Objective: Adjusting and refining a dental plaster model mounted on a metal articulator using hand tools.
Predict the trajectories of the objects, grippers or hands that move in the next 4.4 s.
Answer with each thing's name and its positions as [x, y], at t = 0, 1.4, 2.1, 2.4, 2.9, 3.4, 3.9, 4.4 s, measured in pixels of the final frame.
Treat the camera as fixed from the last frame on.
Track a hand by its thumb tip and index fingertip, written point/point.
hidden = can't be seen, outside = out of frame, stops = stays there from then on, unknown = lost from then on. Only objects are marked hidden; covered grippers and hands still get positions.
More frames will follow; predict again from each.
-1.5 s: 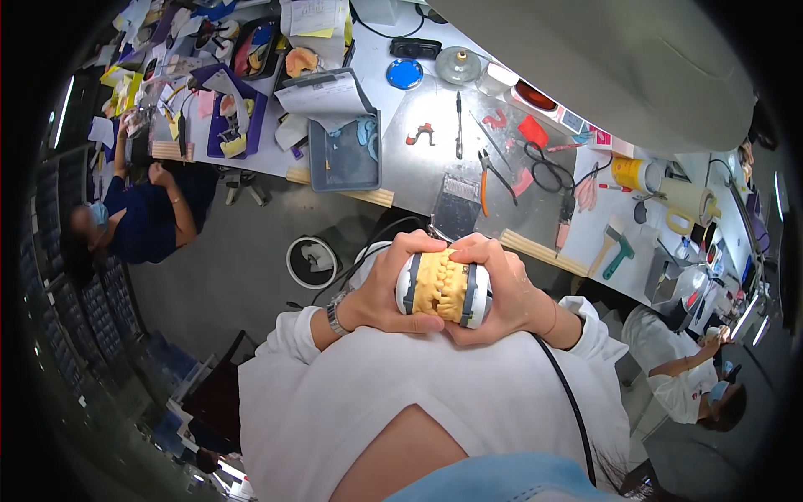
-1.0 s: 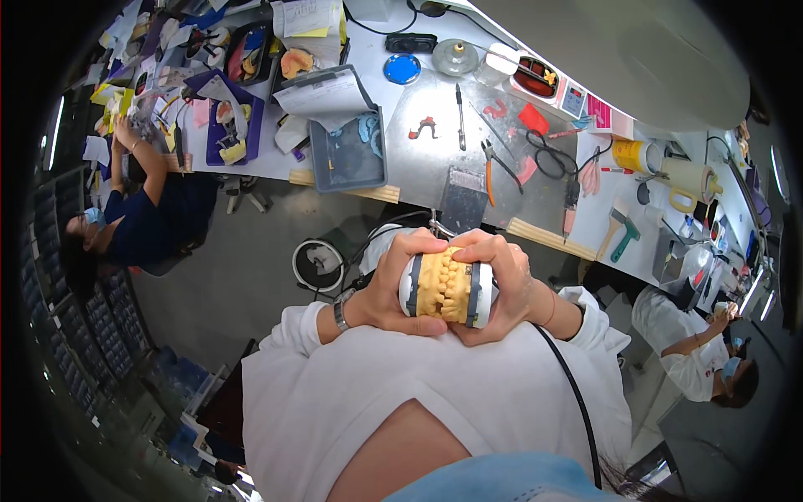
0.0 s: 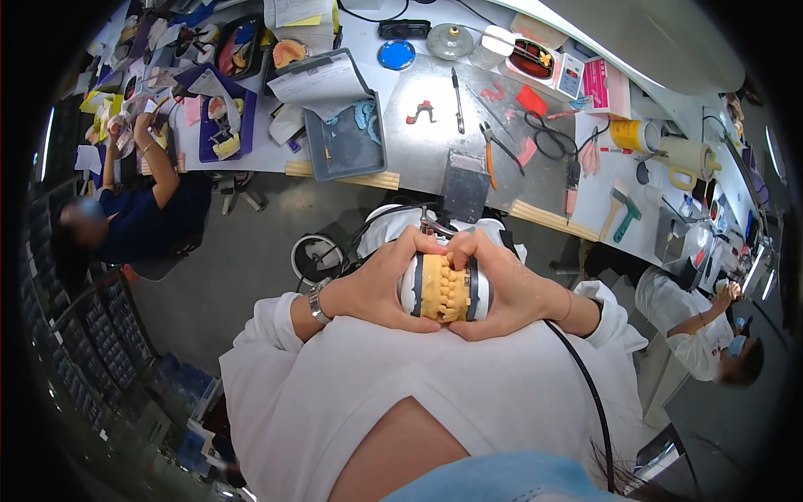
yellow dental plaster model on metal articulator: [444, 286] [450, 304] [460, 203] [416, 209] [404, 256] [402, 250] [418, 263] [428, 274]
slim metal carving tool: [494, 115] [494, 115] [494, 115] [494, 115] [483, 107] [517, 170] [503, 249] [477, 262]
left hand: [433, 327]/[439, 253] [440, 339]/[444, 272] [453, 246]/[442, 161] [374, 193]/[415, 169] [364, 237]/[424, 213] [376, 241]/[412, 205] [399, 262]/[432, 222] [417, 268]/[436, 233]
right hand: [460, 321]/[461, 264] [466, 335]/[469, 288] [470, 220]/[480, 184] [479, 171]/[460, 184] [496, 116]/[497, 112] [524, 186]/[526, 184] [517, 254]/[532, 252] [474, 270]/[488, 266]

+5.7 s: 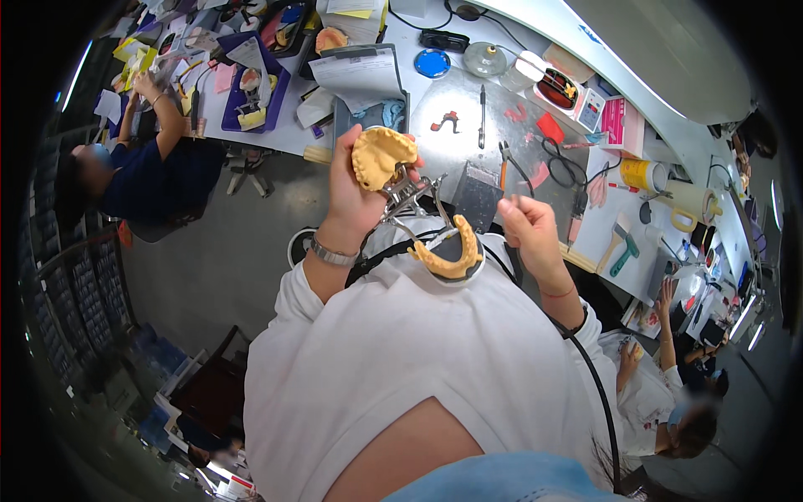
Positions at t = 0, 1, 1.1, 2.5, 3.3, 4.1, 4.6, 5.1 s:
yellow dental plaster model on metal articulator: [404, 195] [384, 187] [384, 188] [442, 197] [428, 221] [429, 236] [430, 224] [436, 226]
slim metal carving tool: [516, 205] [633, 234] [633, 233] [656, 261] [549, 267] [548, 269] [543, 235] [545, 224]
left hand: [356, 127]/[411, 139] [276, 151]/[367, 114] [276, 152]/[366, 114] [343, 161]/[437, 124] [355, 326]/[377, 168] [381, 343]/[380, 172] [379, 313]/[382, 161] [385, 306]/[403, 160]
right hand: [505, 202]/[511, 228] [640, 218]/[591, 213] [638, 218]/[586, 212] [647, 240]/[647, 231] [474, 263]/[479, 244] [490, 274]/[488, 253] [498, 242]/[488, 219] [516, 232]/[489, 219]

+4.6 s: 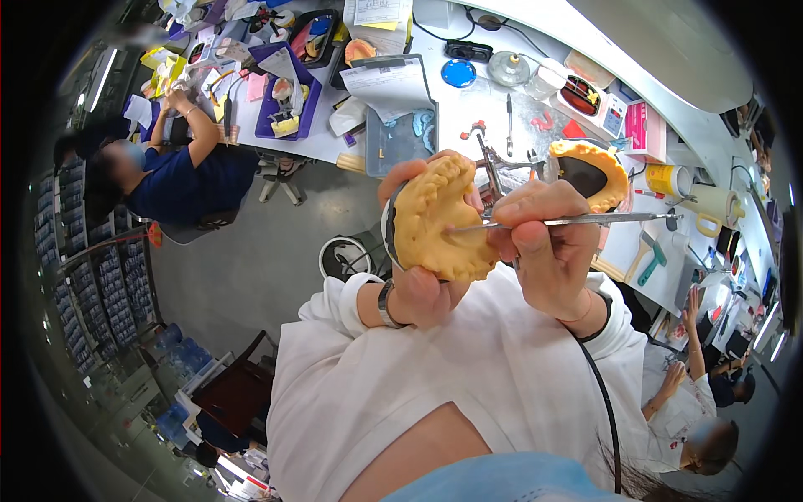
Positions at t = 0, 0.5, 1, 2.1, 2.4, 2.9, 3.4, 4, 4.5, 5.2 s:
yellow dental plaster model on metal articulator: [458, 213] [464, 215] [461, 202] [497, 248] [498, 247] [495, 245] [495, 248] stops
slim metal carving tool: [565, 221] [566, 211] [699, 217] [592, 255] [595, 255] [600, 260] [600, 246] stops
left hand: [408, 296]/[412, 158] [414, 288]/[433, 156] [396, 125]/[473, 137] [449, 174]/[524, 196] [449, 178]/[530, 198] [438, 170]/[531, 191] [439, 169]/[535, 194] [455, 176]/[526, 197] [458, 172]/[527, 195] [443, 164]/[528, 192]
right hand: [523, 230]/[513, 210] [540, 221]/[514, 211] [691, 200]/[665, 189] [549, 235]/[545, 215] [550, 244]/[545, 222] [546, 238]/[545, 219] [551, 231]/[547, 214] [559, 238]/[551, 216] [557, 229]/[553, 216] [566, 249]/[550, 223]

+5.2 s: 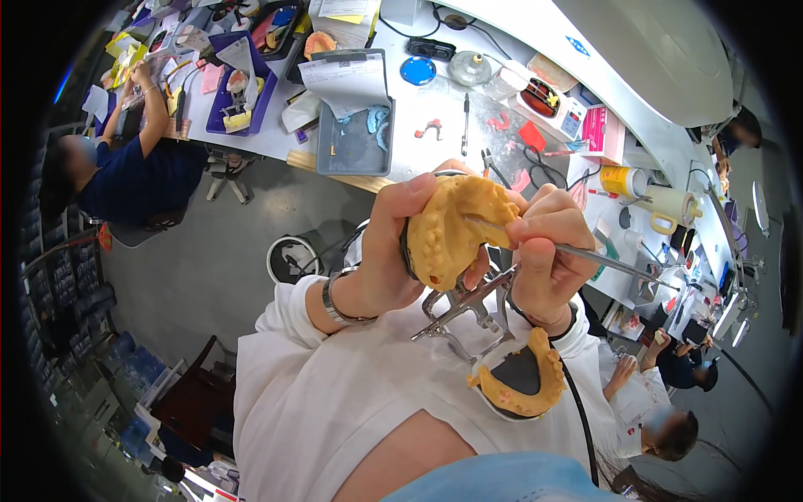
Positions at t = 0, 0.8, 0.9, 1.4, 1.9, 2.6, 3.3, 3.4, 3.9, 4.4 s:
slim metal carving tool: [572, 250] [586, 243] [590, 243] [567, 285] [586, 264] [602, 245] [583, 290] [582, 297] [566, 298] [552, 313]
left hand: [409, 165]/[495, 196] [414, 164]/[492, 195] [422, 167]/[493, 194] [418, 170]/[478, 191] [413, 170]/[471, 187] [410, 159]/[487, 188] [402, 167]/[479, 184] [404, 167]/[478, 184] [403, 171]/[468, 172] [418, 175]/[472, 179]
right hand: [536, 254]/[516, 227] [539, 244]/[522, 232] [550, 237]/[531, 222] [509, 256]/[515, 234] [532, 268]/[514, 234] [541, 229]/[524, 226] [514, 265]/[531, 225] [506, 270]/[525, 230] [483, 282]/[510, 229] [468, 258]/[514, 218]

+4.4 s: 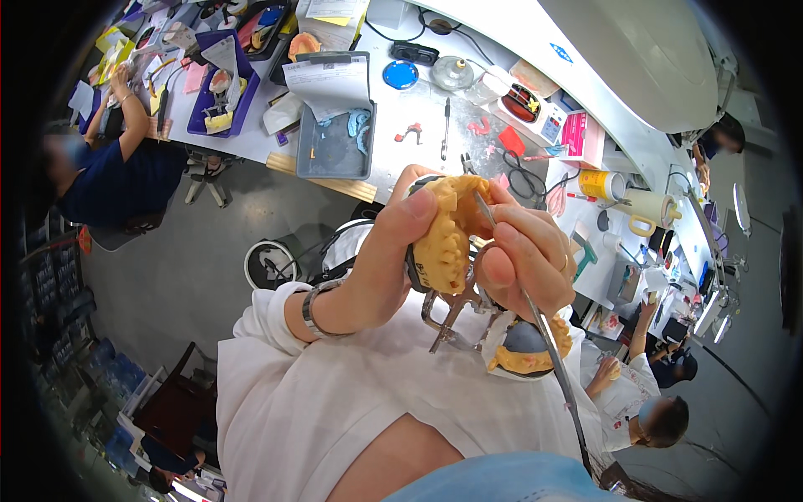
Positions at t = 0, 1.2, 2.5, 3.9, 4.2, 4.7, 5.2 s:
yellow dental plaster model on metal articulator: [448, 257] [450, 273] [422, 255] [423, 260] stops
slim metal carving tool: [537, 316] [608, 246] [590, 285] [584, 303] [596, 305] [573, 324] [584, 310]
left hand: [402, 180]/[455, 184] [409, 195]/[466, 205] [342, 160]/[450, 176] [358, 182]/[453, 187] [351, 172]/[459, 190] [355, 179]/[455, 194] [363, 182]/[465, 196]
right hand: [453, 263]/[499, 223] [583, 232]/[554, 214] [569, 296]/[533, 252] [551, 317]/[522, 266] [577, 312]/[542, 262] [540, 342]/[522, 277] [551, 313]/[528, 267]

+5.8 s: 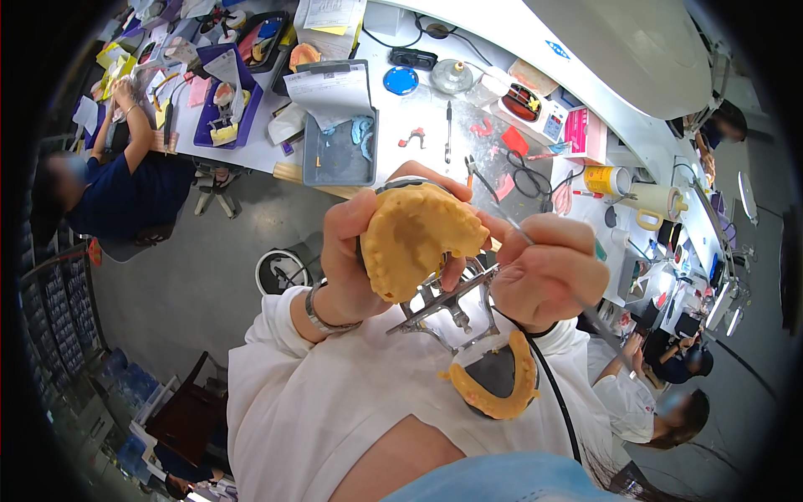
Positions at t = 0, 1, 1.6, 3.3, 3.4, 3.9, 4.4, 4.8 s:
yellow dental plaster model on metal articulator: [427, 261] [425, 257] [427, 256] [442, 259] stops
slim metal carving tool: [573, 294] [578, 291] [579, 291] [533, 304] [542, 310] [553, 273] [565, 263] [566, 278]
left hand: [358, 182]/[460, 190] [353, 178]/[457, 191] [355, 180]/[455, 192] [418, 173]/[465, 199] [413, 178]/[469, 191] [417, 184]/[470, 202] [414, 172]/[476, 202] [398, 162]/[455, 179]
right hand: [550, 307]/[527, 254] [560, 305]/[526, 251] [553, 289]/[518, 262] [464, 288]/[479, 247] [475, 261]/[491, 226] [517, 276]/[514, 212] [569, 294]/[538, 239] [558, 313]/[526, 253]

